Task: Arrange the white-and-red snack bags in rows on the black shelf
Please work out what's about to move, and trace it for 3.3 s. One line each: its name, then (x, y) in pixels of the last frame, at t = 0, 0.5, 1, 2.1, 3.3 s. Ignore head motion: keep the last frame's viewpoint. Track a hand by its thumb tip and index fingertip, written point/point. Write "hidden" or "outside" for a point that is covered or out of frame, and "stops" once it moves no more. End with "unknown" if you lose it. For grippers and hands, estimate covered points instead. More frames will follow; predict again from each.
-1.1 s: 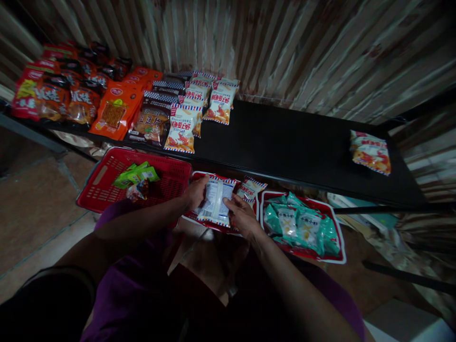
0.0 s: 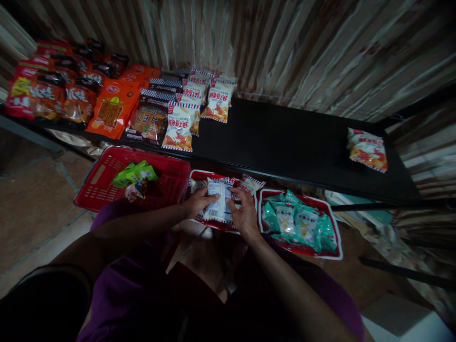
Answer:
white-and-red snack bag: (219, 199) (217, 198) (222, 196) (225, 193) (226, 109)
left hand: (221, 196)/(220, 193) (220, 194)/(218, 191) (215, 186)/(216, 190) (216, 194)/(216, 186) (221, 127)/(218, 113)
right hand: (228, 199)/(229, 190) (227, 201)/(222, 193) (221, 200)/(223, 196) (224, 208)/(222, 193) (225, 123)/(229, 116)

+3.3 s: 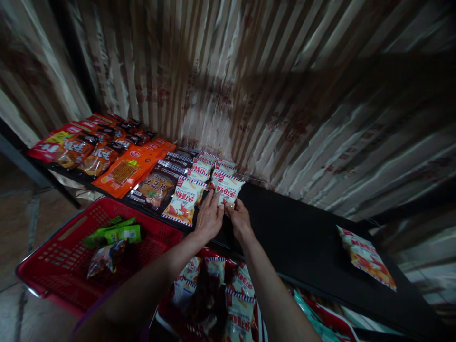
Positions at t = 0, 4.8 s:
right hand: (225, 203)/(228, 196) (229, 283)/(229, 282)

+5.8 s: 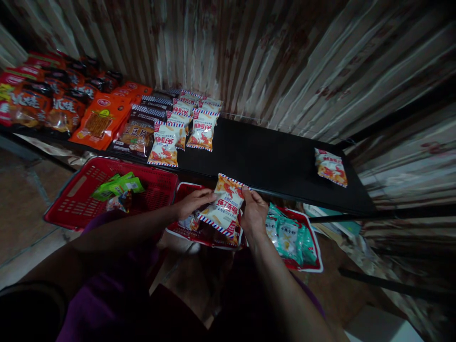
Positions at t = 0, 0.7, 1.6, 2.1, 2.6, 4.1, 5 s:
white-and-red snack bag: (224, 204) (215, 196) (221, 198) (216, 198) (212, 211) (220, 207) (212, 179)
left hand: (216, 195)/(218, 197) (206, 176)/(204, 175) (205, 170)/(209, 172) (210, 178)/(207, 179) (217, 190)/(212, 190) (217, 205)/(218, 201) (209, 179)/(207, 171)
right hand: (243, 187)/(242, 192) (234, 211)/(237, 209) (220, 222)/(223, 219) (212, 226)/(212, 220) (229, 195)/(228, 196) (236, 185)/(236, 186) (216, 199)/(219, 195)

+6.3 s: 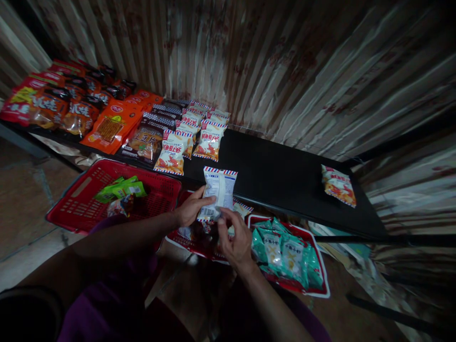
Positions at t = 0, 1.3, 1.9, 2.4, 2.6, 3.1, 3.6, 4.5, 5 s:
white-and-red snack bag: (217, 194) (222, 209) (220, 198) (230, 195) (232, 193) (228, 187) (217, 158) (211, 149) (211, 149)
left hand: (218, 199)/(219, 189) (219, 202)/(223, 201) (212, 196)/(218, 186) (218, 206)/(224, 189) (215, 201)/(218, 184) (214, 196)/(212, 180) (204, 168)/(202, 153) stops
right hand: (222, 221)/(220, 208) (236, 203)/(245, 194) (223, 215)/(230, 196) (217, 216)/(226, 199) (226, 210)/(231, 197) (229, 201)/(232, 191) (220, 171)/(227, 162) (213, 162)/(217, 157) (212, 163)/(220, 154)

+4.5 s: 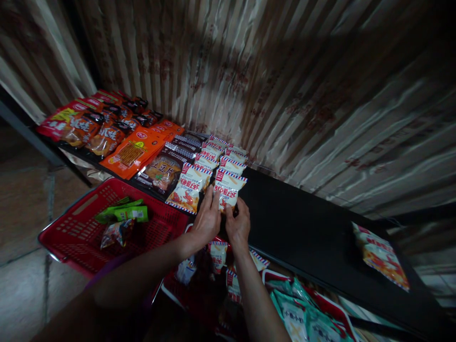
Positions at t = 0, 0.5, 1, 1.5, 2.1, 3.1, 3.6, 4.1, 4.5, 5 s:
white-and-red snack bag: (188, 188) (188, 188) (188, 188) (190, 182) (193, 180) (197, 178) (195, 180) (196, 178) stops
left hand: (218, 211)/(219, 191) (217, 212)/(219, 191) (217, 213)/(220, 191) (190, 209)/(195, 190) (186, 200)/(187, 184) (186, 199)/(194, 185) (188, 200)/(194, 184) (192, 199)/(196, 184) (190, 197)/(197, 184) (190, 196)/(198, 183)
right hand: (229, 205)/(233, 198) (229, 205)/(236, 195) (229, 206)/(239, 196) (205, 216)/(208, 199) (194, 203)/(199, 190) (195, 208)/(199, 191) (207, 213)/(214, 195) (211, 200)/(222, 186) stops

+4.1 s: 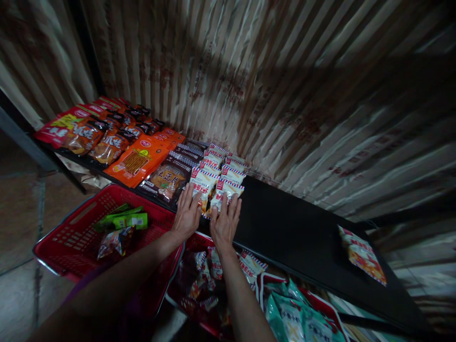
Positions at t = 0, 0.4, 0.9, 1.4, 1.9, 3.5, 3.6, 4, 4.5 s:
white-and-red snack bag: hidden hidden hidden hidden hidden (239, 288) (242, 286) (253, 286) (260, 287)
left hand: (198, 207)/(202, 193) (196, 205)/(203, 192) (196, 204)/(203, 191) (196, 205)/(202, 190) (196, 207)/(202, 192) (237, 286)/(235, 281) (238, 284)/(235, 278) (246, 282)/(241, 271) (259, 286)/(253, 276)
right hand: (216, 208)/(226, 194) (215, 206)/(226, 193) (216, 205)/(225, 192) (215, 205)/(225, 193) (215, 210)/(224, 196) (242, 299)/(243, 289) (249, 296)/(246, 287) (271, 277)/(265, 271) (280, 274)/(275, 270)

